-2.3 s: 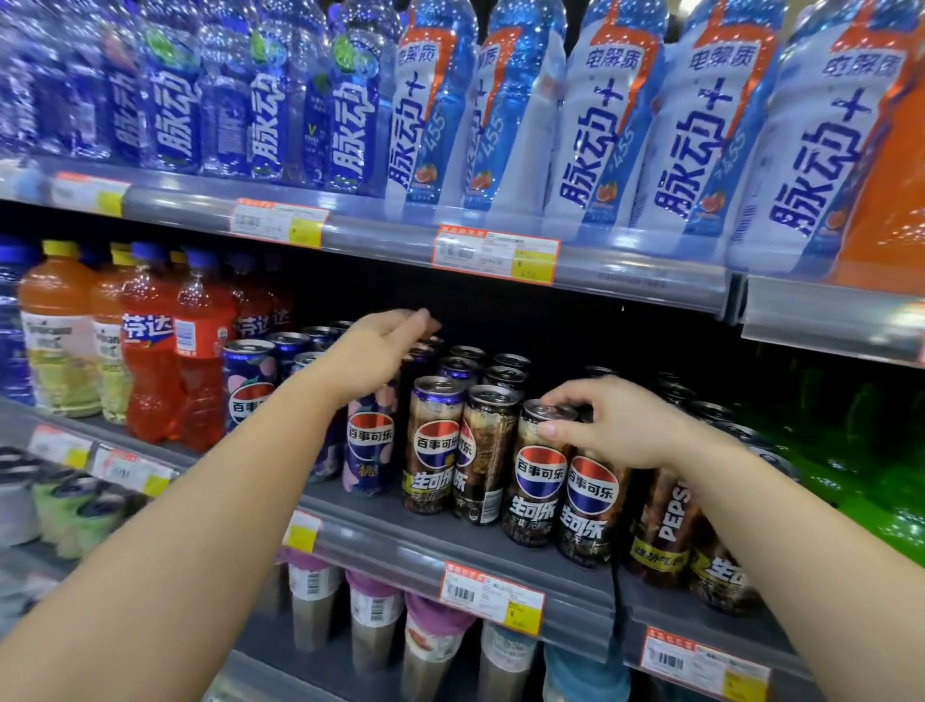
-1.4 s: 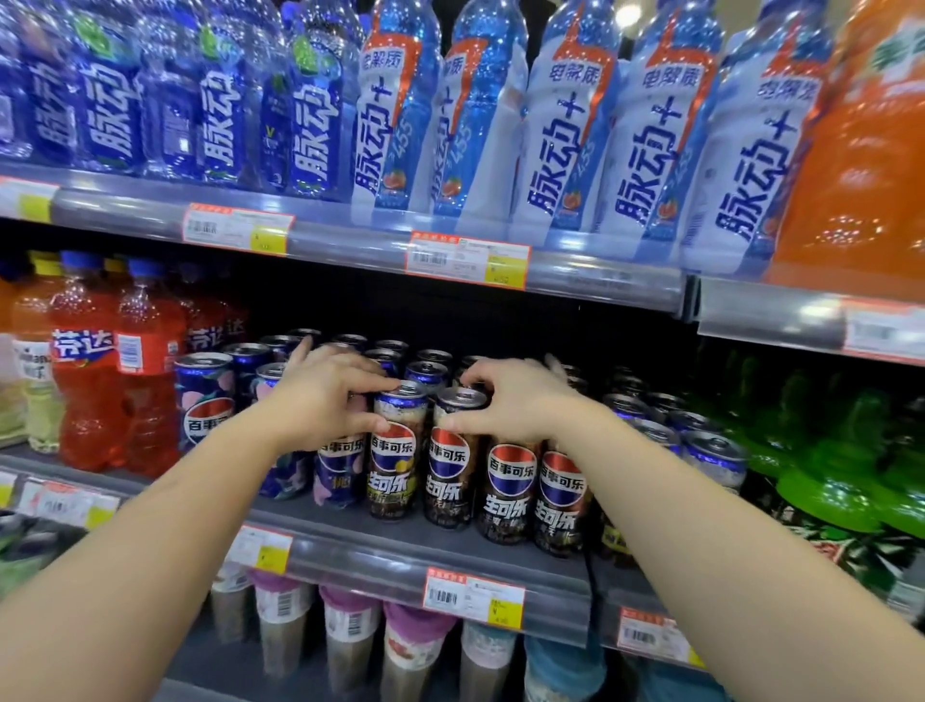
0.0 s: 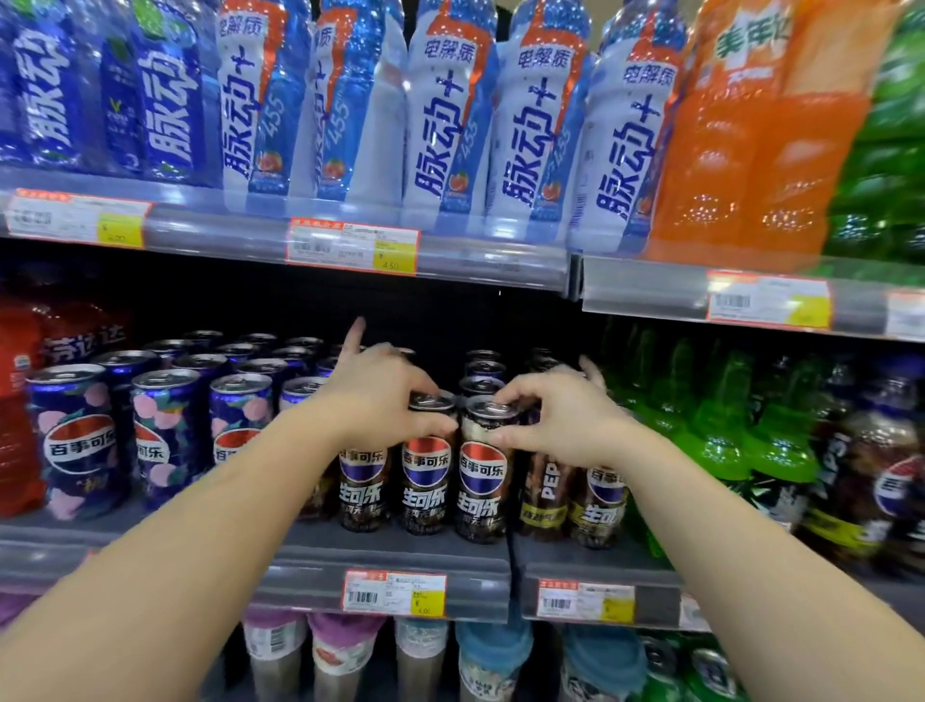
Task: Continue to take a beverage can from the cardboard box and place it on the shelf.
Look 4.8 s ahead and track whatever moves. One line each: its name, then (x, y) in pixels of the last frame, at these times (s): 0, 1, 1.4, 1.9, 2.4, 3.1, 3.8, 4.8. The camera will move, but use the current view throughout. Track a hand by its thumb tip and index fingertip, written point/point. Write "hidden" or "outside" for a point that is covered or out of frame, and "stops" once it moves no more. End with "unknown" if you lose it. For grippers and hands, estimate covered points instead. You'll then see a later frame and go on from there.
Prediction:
blue-topped cream Pepsi can with lemon mark: (314, 478) (314, 478) (314, 478) (314, 478) (314, 478) (314, 478) (243, 445) (307, 457)
blue-topped Pepsi can with yellow band: (546, 481) (551, 471) (547, 477) (549, 472) (519, 470) stops
left hand: (459, 418)/(448, 388) (511, 431)/(501, 376) (515, 433)/(498, 384) (514, 434)/(499, 384) (509, 391)/(472, 341) (157, 346)/(185, 370) (238, 477)/(252, 384) (236, 446)/(246, 373)
right hand: (482, 424)/(490, 394) (541, 431)/(549, 391) (524, 435)/(537, 380) (537, 441)/(534, 389) (599, 395)/(588, 361) (437, 417)/(434, 374) (273, 404)/(297, 377) (345, 341)/(348, 342)

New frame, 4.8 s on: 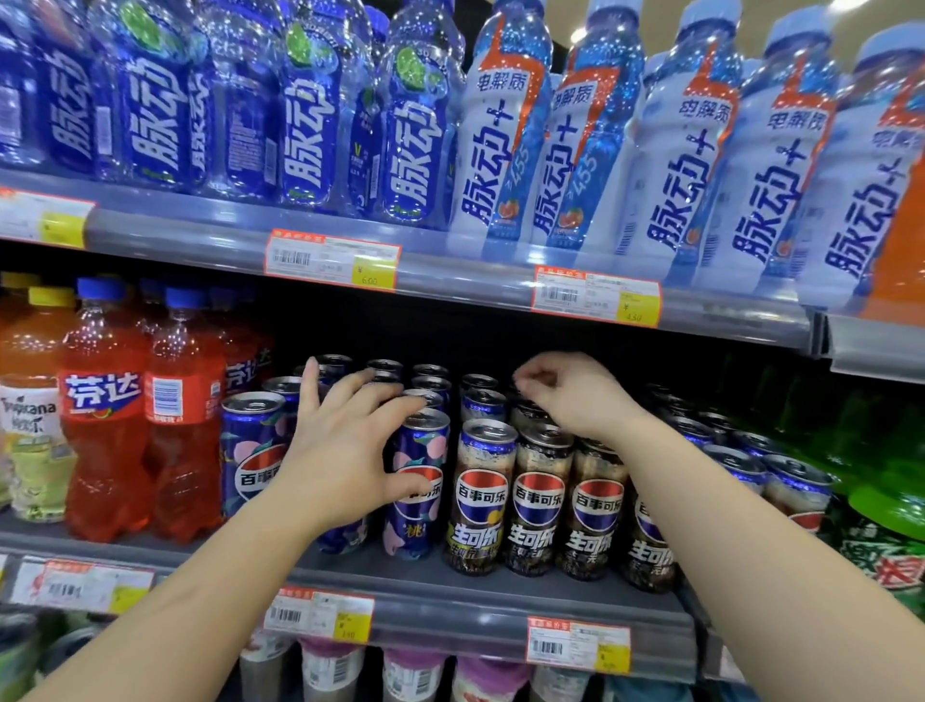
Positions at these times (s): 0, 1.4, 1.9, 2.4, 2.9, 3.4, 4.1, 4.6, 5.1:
black-topped cream Pepsi can: (596, 508) (596, 508) (596, 508) (596, 508) (594, 504) (600, 504) (601, 503) (615, 507) (604, 506)
left hand: (434, 486)/(419, 408) (475, 498)/(450, 420) (485, 501)/(457, 426) (491, 501)/(461, 425) (516, 510)/(488, 415) (501, 529)/(501, 436) (513, 520)/(506, 419) (640, 481)/(593, 392) (626, 470)/(597, 417)
right hand: (513, 379)/(508, 379) (543, 416)/(546, 412) (554, 424)/(555, 422) (600, 416)/(593, 412) (601, 454)/(595, 424) (604, 451)/(613, 439) (607, 441)/(606, 409) (654, 483)/(660, 441) (663, 487)/(667, 454)

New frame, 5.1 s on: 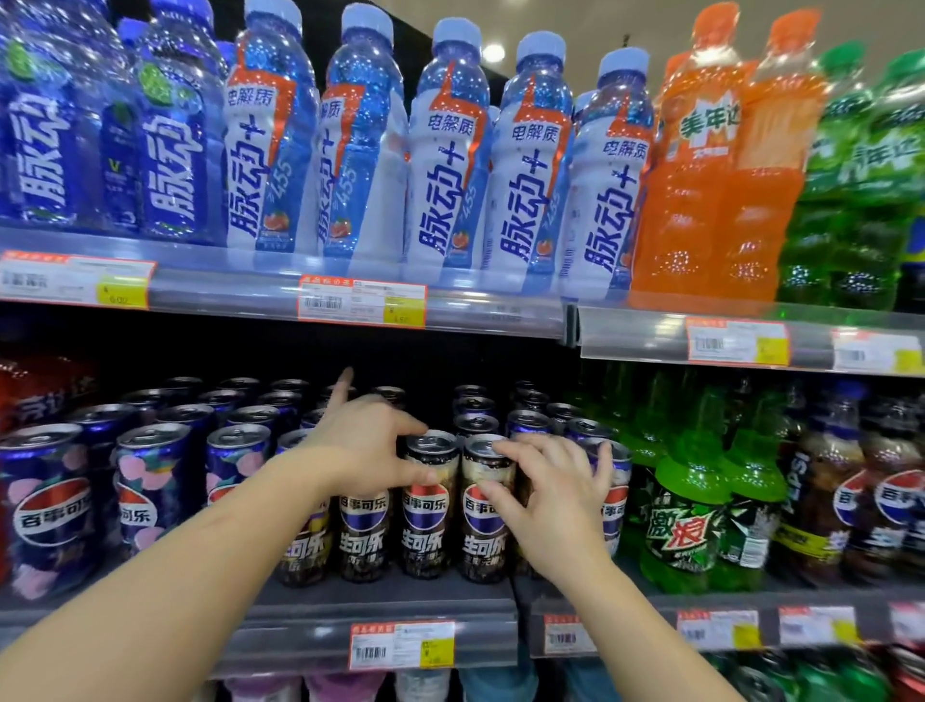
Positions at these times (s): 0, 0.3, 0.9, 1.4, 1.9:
left hand: (445, 467)/(434, 418) (443, 470)/(429, 421) (444, 477)/(429, 420) (392, 534)/(348, 415) (398, 568)/(351, 441)
right hand: (479, 479)/(490, 447) (482, 477)/(492, 446) (482, 475)/(495, 441) (488, 500)/(511, 436) (499, 505)/(514, 429)

